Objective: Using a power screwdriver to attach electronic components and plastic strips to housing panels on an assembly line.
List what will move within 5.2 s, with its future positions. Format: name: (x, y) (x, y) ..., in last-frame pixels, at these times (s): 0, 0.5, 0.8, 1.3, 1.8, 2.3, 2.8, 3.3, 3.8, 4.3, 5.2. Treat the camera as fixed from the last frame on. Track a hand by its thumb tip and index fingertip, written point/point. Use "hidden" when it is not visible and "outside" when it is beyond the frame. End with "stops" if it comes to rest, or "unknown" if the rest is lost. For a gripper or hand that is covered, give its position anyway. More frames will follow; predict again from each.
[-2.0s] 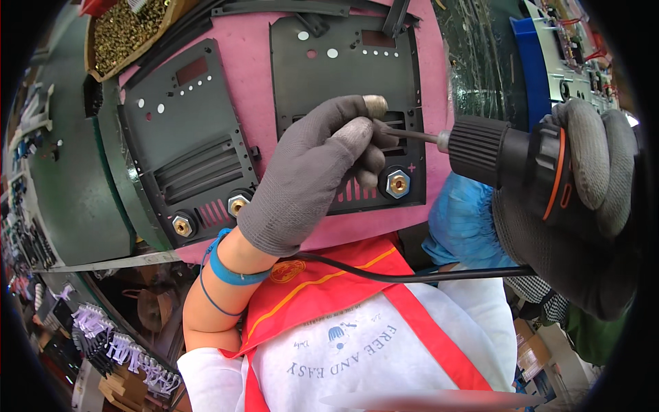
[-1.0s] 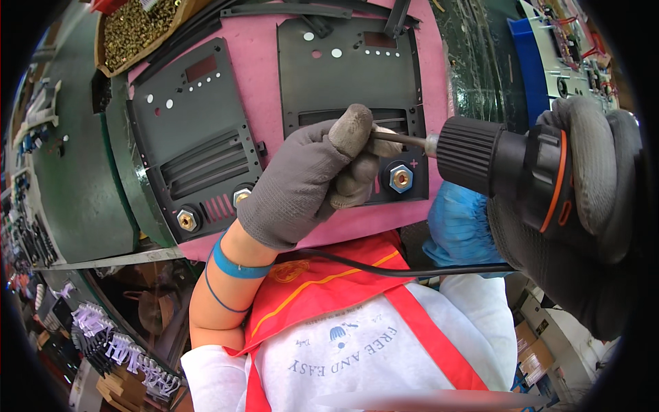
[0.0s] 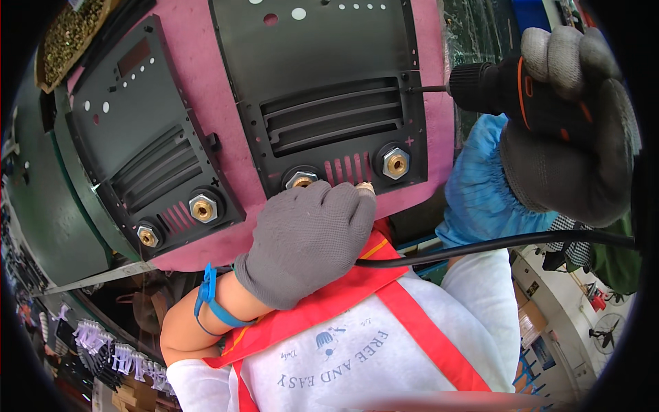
black and orange power screwdriver: (520, 93) (507, 96) (562, 144) (564, 178) (544, 167) (541, 140) (528, 126) (526, 128) (504, 136) (544, 173) (548, 178)
left hand: (350, 220)/(359, 194) (353, 220)/(368, 192) (364, 165)/(368, 127) (315, 65)/(360, 106) (330, 62)/(370, 114) (349, 219)/(361, 176) (356, 216)/(374, 191) (352, 212)/(362, 192) (351, 217)/(366, 200) (340, 125)/(373, 117) (312, 87)/(378, 123)
right hand: (587, 136)/(582, 98) (579, 140)/(574, 102) (603, 228)/(611, 194) (597, 278)/(612, 249) (590, 274)/(605, 250) (595, 215)/(603, 185) (585, 186)/(590, 160) (577, 195)/(583, 168) (572, 224)/(580, 172) (597, 252)/(610, 200) (582, 271)/(600, 237)

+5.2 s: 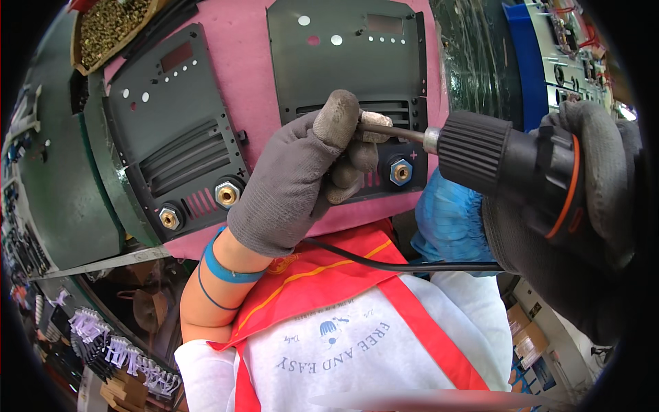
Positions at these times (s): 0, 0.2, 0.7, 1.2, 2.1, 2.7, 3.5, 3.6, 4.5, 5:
black and orange power screwdriver: (523, 167) (517, 173) (515, 161) (499, 155) (491, 145) (472, 153) (349, 153) (345, 152) (216, 60) (185, 64)
black housing panel with brass terminals: (175, 134) (175, 134) (175, 134) (175, 134) (175, 134) (175, 134) (175, 134) (175, 134) (191, 149) (181, 133)
left hand: (333, 95)/(382, 128) (342, 89)/(385, 125) (352, 211)/(361, 195) (346, 211)/(351, 200) (343, 214)/(351, 197) (346, 218)/(351, 203) (163, 153)/(218, 165) (163, 150)/(218, 166) (215, 252)/(200, 238) (205, 231)/(194, 219)
right hand: (564, 247)/(577, 212) (579, 245)/(593, 211) (575, 199)/(582, 165) (565, 201)/(570, 169) (561, 189)/(550, 151) (544, 220)/(549, 178) (490, 273)/(491, 200) (485, 274)/(483, 199) outside unknown

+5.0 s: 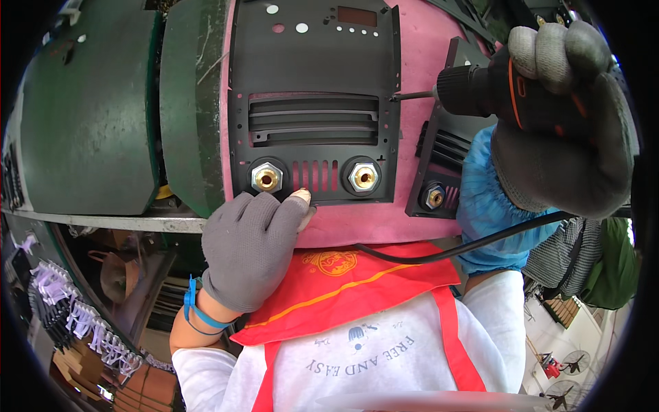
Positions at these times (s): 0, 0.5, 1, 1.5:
black and orange power screwdriver: (507, 93) (491, 95) (468, 83) (472, 101)
left hand: (300, 215)/(299, 198) (302, 221)/(303, 203) (319, 102)/(321, 70) (324, 93)/(322, 61)
right hand: (609, 115)/(583, 62) (589, 111)/(555, 50) (573, 85)/(533, 32) (578, 156)/(561, 85)

